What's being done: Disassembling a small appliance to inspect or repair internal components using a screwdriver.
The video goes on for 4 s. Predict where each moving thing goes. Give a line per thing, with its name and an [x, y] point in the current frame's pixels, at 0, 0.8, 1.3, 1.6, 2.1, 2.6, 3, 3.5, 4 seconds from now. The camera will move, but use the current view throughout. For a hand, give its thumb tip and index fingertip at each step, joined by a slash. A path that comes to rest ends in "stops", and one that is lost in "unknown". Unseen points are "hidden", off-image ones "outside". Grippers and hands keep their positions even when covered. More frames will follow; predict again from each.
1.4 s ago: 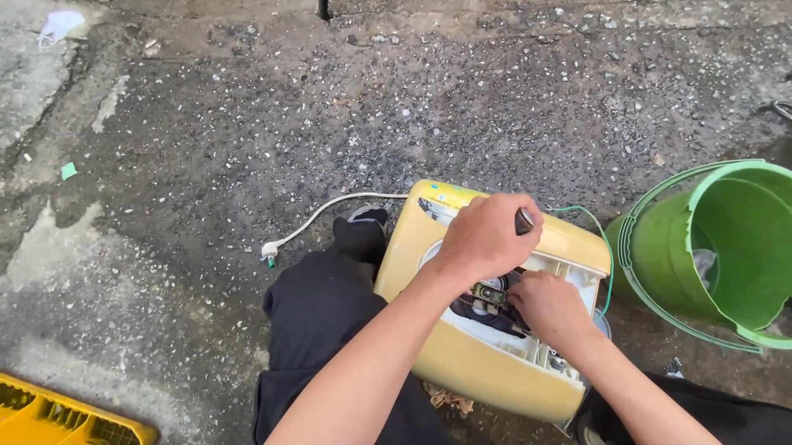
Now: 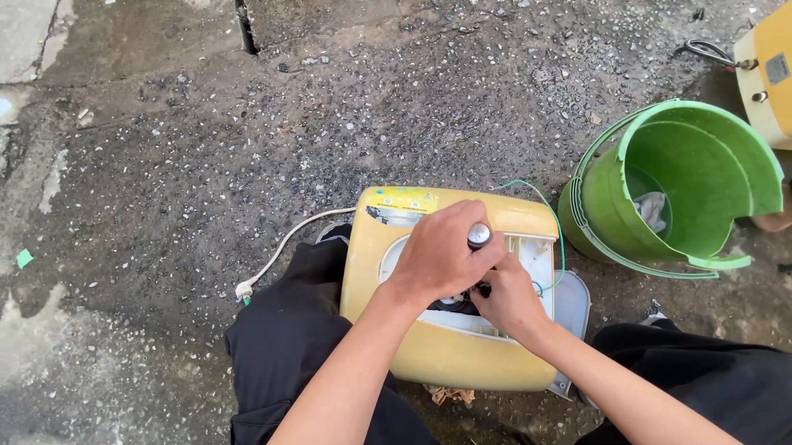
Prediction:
screwdriver with metal-capped handle: [479, 239] [481, 248] [485, 251] [496, 278] [469, 265] [517, 272] [502, 268] [504, 260] [497, 270]
left hand: [497, 232]/[473, 240] [503, 240]/[482, 244] [500, 246]/[486, 245] [500, 289]/[508, 268] [503, 280]/[467, 257] [527, 289]/[542, 274] [511, 290]/[516, 269] [504, 279]/[530, 245] [526, 278]/[536, 262]
right hand: [475, 289]/[476, 280] [474, 289]/[479, 275] [473, 290]/[480, 275] [480, 294]/[475, 266] [466, 286]/[477, 286] [474, 281]/[476, 282] [480, 302]/[481, 297] [477, 298]/[475, 289] [475, 300]/[471, 288]

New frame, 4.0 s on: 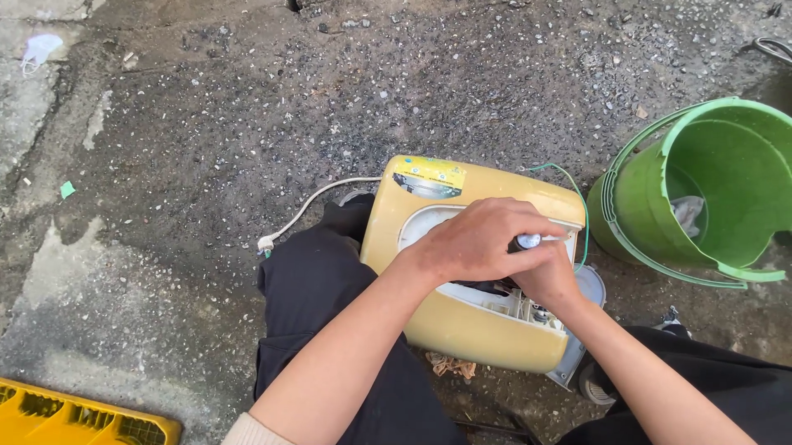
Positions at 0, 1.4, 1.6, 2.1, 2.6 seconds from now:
screwdriver with metal-capped handle: [523, 244] [528, 240] [526, 237] [515, 234] [515, 229]
left hand: [552, 254]/[564, 240] [548, 252]/[553, 229] [540, 252]/[552, 226] [533, 249]/[531, 233] [537, 242]/[532, 233]
right hand: [492, 277]/[490, 265] [501, 263]/[502, 248] [494, 258]/[501, 244] [495, 257]/[500, 236] [492, 255]/[495, 235]

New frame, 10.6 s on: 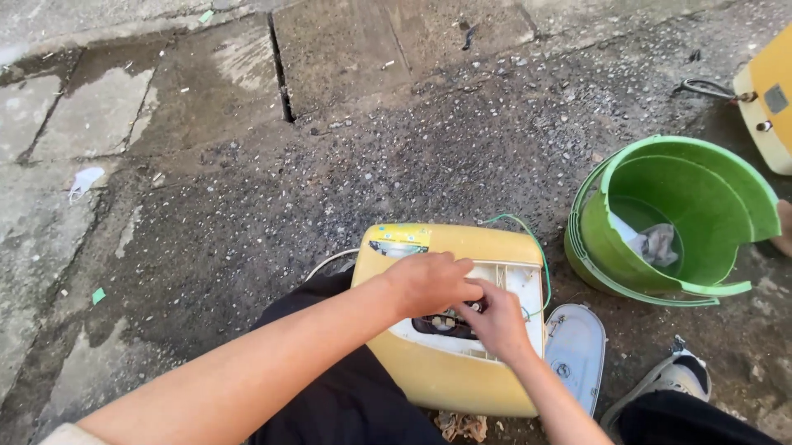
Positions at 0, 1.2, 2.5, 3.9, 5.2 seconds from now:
left hand: [460, 292]/[468, 282] [439, 310]/[419, 320] [438, 296]/[427, 296] [435, 310]/[430, 312] [437, 305]/[435, 313]
right hand: [458, 303]/[458, 290] [536, 326]/[526, 296] [528, 313]/[520, 306] [525, 315]/[527, 324] [529, 308]/[523, 313]

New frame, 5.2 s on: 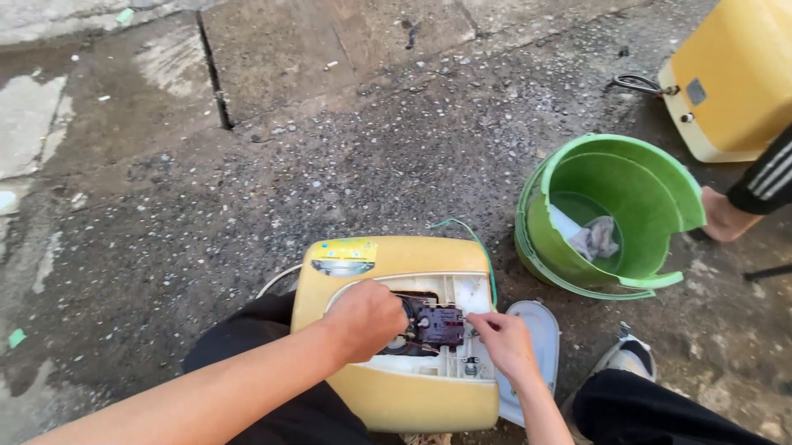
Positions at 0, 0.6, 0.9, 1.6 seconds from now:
left hand: [377, 324]/[376, 333] [394, 308]/[375, 308] [400, 308]/[379, 313] [395, 310]/[382, 311]
right hand: [472, 315]/[468, 320] [476, 332]/[478, 322] stops

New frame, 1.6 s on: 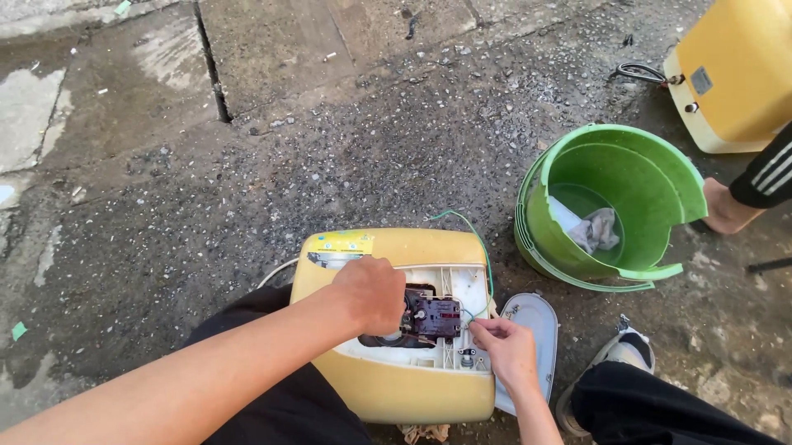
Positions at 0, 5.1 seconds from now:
right hand: [472, 325]/[472, 326] [529, 320]/[537, 326]

